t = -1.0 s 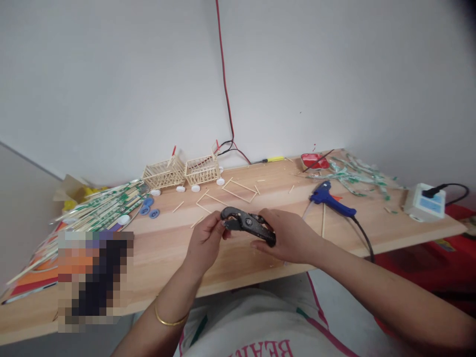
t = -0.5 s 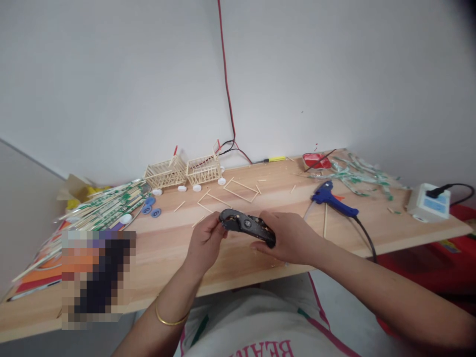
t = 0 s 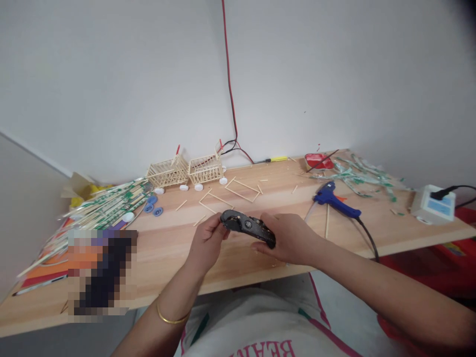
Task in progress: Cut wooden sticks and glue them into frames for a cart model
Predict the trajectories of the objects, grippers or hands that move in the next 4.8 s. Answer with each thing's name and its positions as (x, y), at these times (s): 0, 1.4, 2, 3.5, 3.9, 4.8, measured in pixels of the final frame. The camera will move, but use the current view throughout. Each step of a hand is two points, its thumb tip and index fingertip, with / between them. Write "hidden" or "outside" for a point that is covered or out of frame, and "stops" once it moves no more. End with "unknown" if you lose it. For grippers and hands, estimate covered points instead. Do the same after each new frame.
black cutting pliers: (248, 225) (260, 227) (250, 227) (247, 232) (252, 228) (251, 232)
short wooden stick: (181, 205) (181, 201) (223, 224) (221, 233) (225, 229) (225, 234)
left hand: (229, 222)/(234, 229) (186, 204)/(184, 207) (230, 226)/(232, 224) (228, 234)/(233, 235) (232, 229)/(237, 234) (231, 232)/(234, 239)
right hand: (257, 244)/(258, 226) (269, 244)/(275, 237) (259, 247)/(259, 229) (254, 249)/(264, 237) (261, 249)/(266, 234) (259, 252)/(269, 237)

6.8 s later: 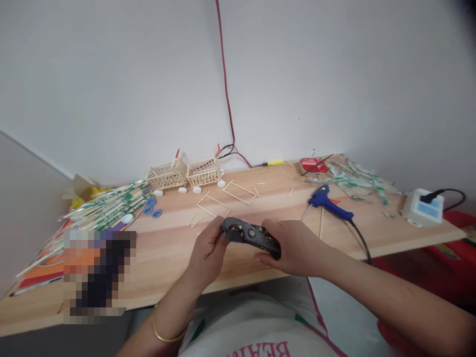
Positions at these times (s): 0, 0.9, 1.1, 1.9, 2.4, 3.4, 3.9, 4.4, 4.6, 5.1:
black cutting pliers: (251, 234) (250, 231) (255, 216) (281, 193) stops
short wooden stick: (224, 232) (224, 231) (231, 225) (190, 216) hidden hidden hidden hidden hidden hidden
left hand: (231, 233)/(236, 238) (231, 230)/(235, 235) (232, 226)/(236, 233) (189, 217)/(192, 217) (189, 220)/(194, 219) (203, 218)/(208, 219) (210, 214)/(214, 215) (215, 215)/(217, 220) stops
right hand: (258, 255)/(269, 241) (257, 250)/(268, 239) (261, 235)/(273, 228) (272, 199)/(281, 186) (245, 213)/(240, 210) (212, 213)/(207, 214) (224, 206)/(224, 209) (222, 210)/(222, 213) stops

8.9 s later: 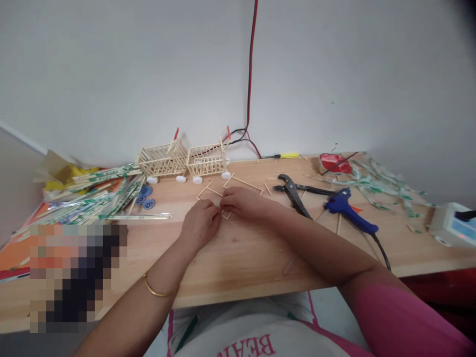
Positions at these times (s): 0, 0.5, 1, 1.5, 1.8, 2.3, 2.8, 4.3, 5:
bunch of short wooden sticks: hidden hidden hidden hidden hidden (208, 229) (208, 229) (206, 220) (207, 219)
left hand: (219, 213)/(221, 216) (218, 214)/(219, 217) (220, 213)/(222, 214) (219, 213)/(221, 215) (220, 213)/(221, 216) (207, 203)/(210, 200) (207, 233)/(198, 211) (199, 220)/(202, 222) (197, 227)/(200, 225)
right hand: (224, 209)/(223, 212) (234, 201)/(225, 201) (232, 203)/(227, 205) (228, 205)/(227, 208) (229, 205)/(227, 207) (229, 203)/(227, 206) (229, 199)/(227, 203) (215, 224)/(214, 220) (211, 221)/(210, 223)

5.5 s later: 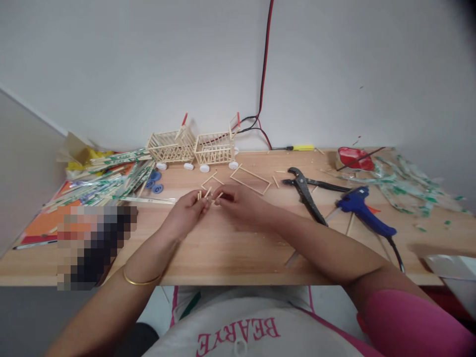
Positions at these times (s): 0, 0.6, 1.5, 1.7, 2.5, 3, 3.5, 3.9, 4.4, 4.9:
bunch of short wooden sticks: (206, 196) (215, 200) (216, 201) (216, 200) (225, 206) (244, 213) (249, 215) (250, 221) (249, 216) (250, 215)
left hand: (210, 200)/(211, 203) (222, 201)/(222, 201) (221, 198)/(226, 194) (222, 198)/(226, 193) (243, 215)/(243, 213) (260, 226)/(263, 216) (249, 221)/(251, 225) (252, 223)/(253, 225) (245, 222)/(250, 224) (245, 223)/(246, 196)
right hand: (220, 201)/(213, 203) (219, 196)/(219, 192) (218, 222)/(209, 191) (216, 216)/(210, 192) (226, 212)/(228, 209) (245, 218)/(246, 218) (251, 219)/(252, 222) (251, 230)/(252, 226) (251, 222)/(251, 224) (249, 218)/(246, 220)

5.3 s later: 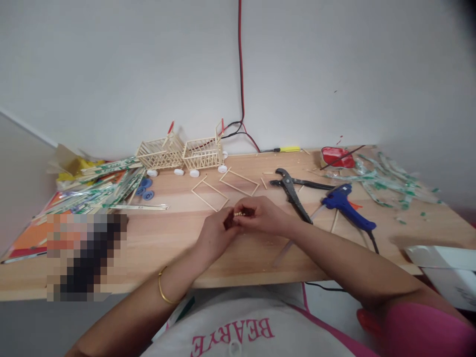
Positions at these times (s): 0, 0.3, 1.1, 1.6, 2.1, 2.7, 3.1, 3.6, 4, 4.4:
bunch of short wooden sticks: (238, 214) (228, 224) (189, 203) (185, 199) stops
left hand: (239, 227)/(241, 219) (233, 232)/(230, 237) (187, 207)/(190, 198) (210, 208)/(213, 205) (212, 207)/(215, 208) stops
right hand: (237, 220)/(237, 221) (234, 228)/(230, 222) (238, 210)/(236, 213) (221, 197)/(223, 200) (220, 199)/(220, 201) (220, 197)/(218, 200) (220, 199)/(219, 203) (219, 198)/(220, 203) (218, 199)/(219, 204) (223, 192)/(219, 194)

